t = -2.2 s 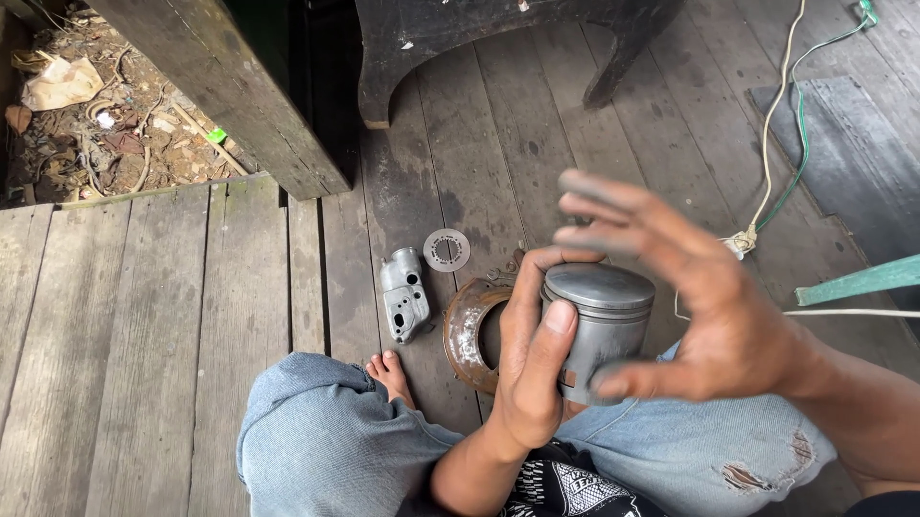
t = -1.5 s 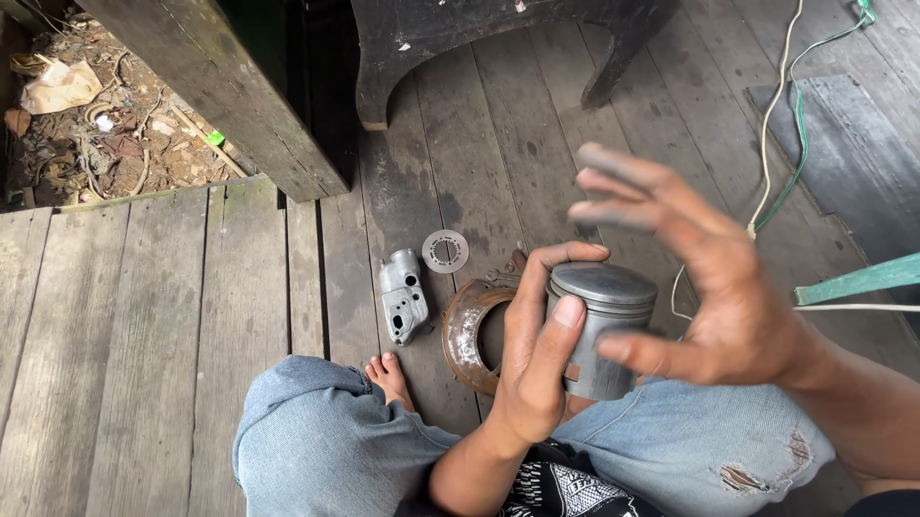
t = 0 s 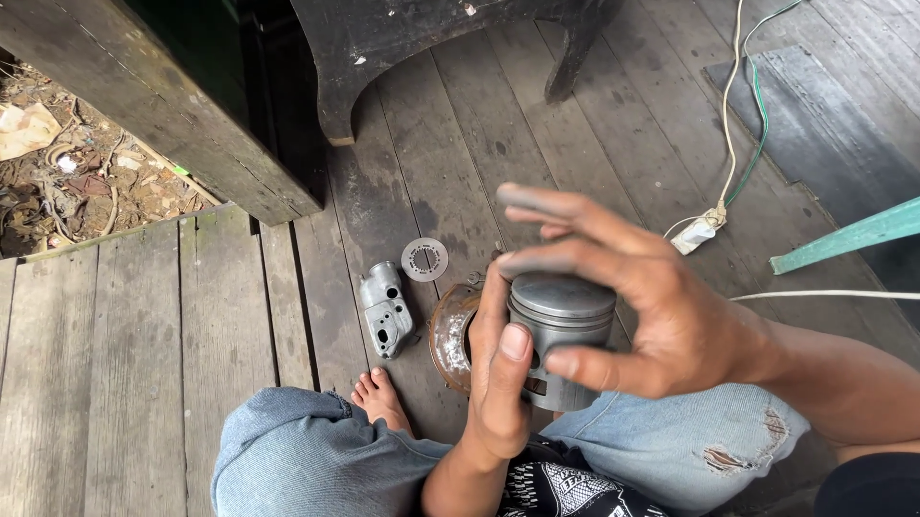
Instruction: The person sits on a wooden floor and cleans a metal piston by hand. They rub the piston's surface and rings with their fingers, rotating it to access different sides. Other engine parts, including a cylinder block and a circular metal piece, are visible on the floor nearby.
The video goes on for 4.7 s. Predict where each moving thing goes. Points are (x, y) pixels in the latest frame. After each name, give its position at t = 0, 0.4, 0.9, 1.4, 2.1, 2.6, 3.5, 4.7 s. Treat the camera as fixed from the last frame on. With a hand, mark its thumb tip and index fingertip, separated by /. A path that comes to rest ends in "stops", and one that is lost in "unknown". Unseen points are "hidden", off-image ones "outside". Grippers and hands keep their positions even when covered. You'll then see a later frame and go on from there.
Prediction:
gray metal piston: (561, 339) (561, 338) (562, 337) (561, 334) (554, 337) (551, 339) (542, 340) (537, 339)
left hand: (520, 338)/(541, 254) (525, 335)/(562, 268) (522, 328)/(561, 261) (523, 324)/(558, 263) (512, 325)/(551, 266) (509, 322)/(549, 259) (497, 326)/(538, 263) (486, 325)/(531, 263)
right hand: (560, 364)/(506, 274) (558, 362)/(515, 262) (559, 366)/(531, 214) (547, 383)/(507, 253) (551, 399)/(521, 248) (561, 409)/(530, 232) (556, 434)/(517, 241) (562, 439)/(511, 242)

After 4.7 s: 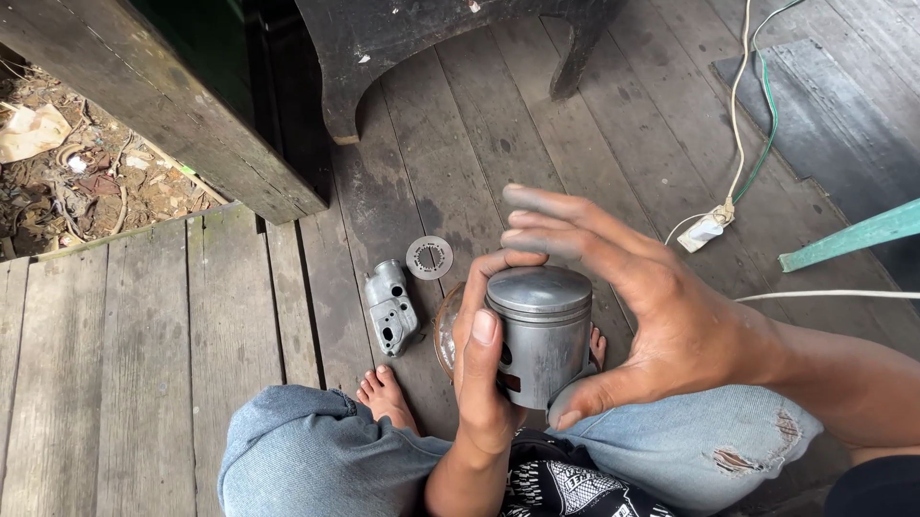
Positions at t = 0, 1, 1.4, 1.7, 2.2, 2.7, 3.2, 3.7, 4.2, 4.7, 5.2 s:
left hand: (488, 322)/(534, 260) (498, 324)/(541, 259) (490, 320)/(530, 259) (494, 321)/(535, 259) (499, 326)/(539, 259) (503, 329)/(544, 253) (505, 330)/(546, 253) (508, 327)/(546, 253) (509, 329)/(549, 257) (507, 331)/(550, 256) (502, 332)/(542, 255)
right hand: (564, 436)/(513, 239) (565, 400)/(534, 207) (555, 426)/(506, 252) (560, 433)/(509, 255) (561, 417)/(517, 228) (590, 388)/(549, 191) (595, 416)/(551, 202) (583, 443)/(532, 232) (589, 408)/(554, 203) (591, 417)/(546, 216) (587, 445)/(533, 235)

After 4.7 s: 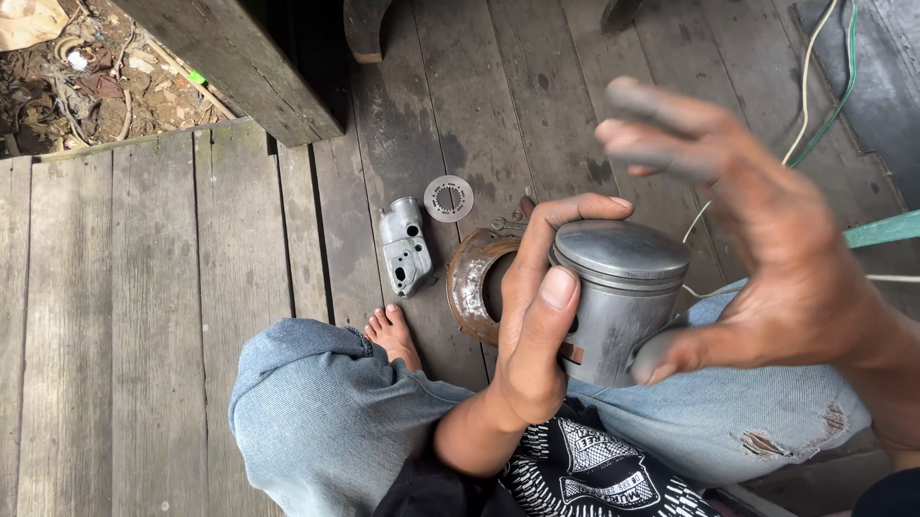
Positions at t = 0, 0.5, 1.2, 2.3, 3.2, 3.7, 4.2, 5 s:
right hand: (644, 385)/(624, 155) (634, 414)/(603, 177) (650, 360)/(638, 138) (650, 369)/(644, 150) (628, 387)/(626, 153) (632, 378)/(625, 145) (620, 389)/(608, 153) (620, 341)/(615, 164)

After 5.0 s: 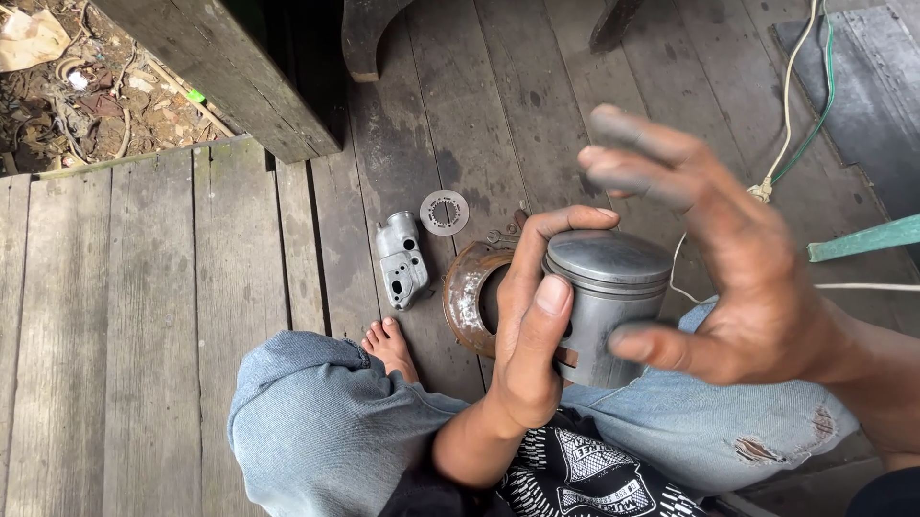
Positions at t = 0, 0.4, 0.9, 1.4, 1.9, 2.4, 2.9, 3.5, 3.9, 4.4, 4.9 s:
right hand: (612, 347)/(603, 176) (633, 310)/(634, 147) (636, 316)/(633, 150) (622, 345)/(604, 184) (612, 365)/(581, 208) (616, 359)/(591, 201) (620, 344)/(596, 184) (604, 380)/(581, 211) (622, 353)/(600, 180) (611, 375)/(586, 206) (607, 387)/(579, 219)

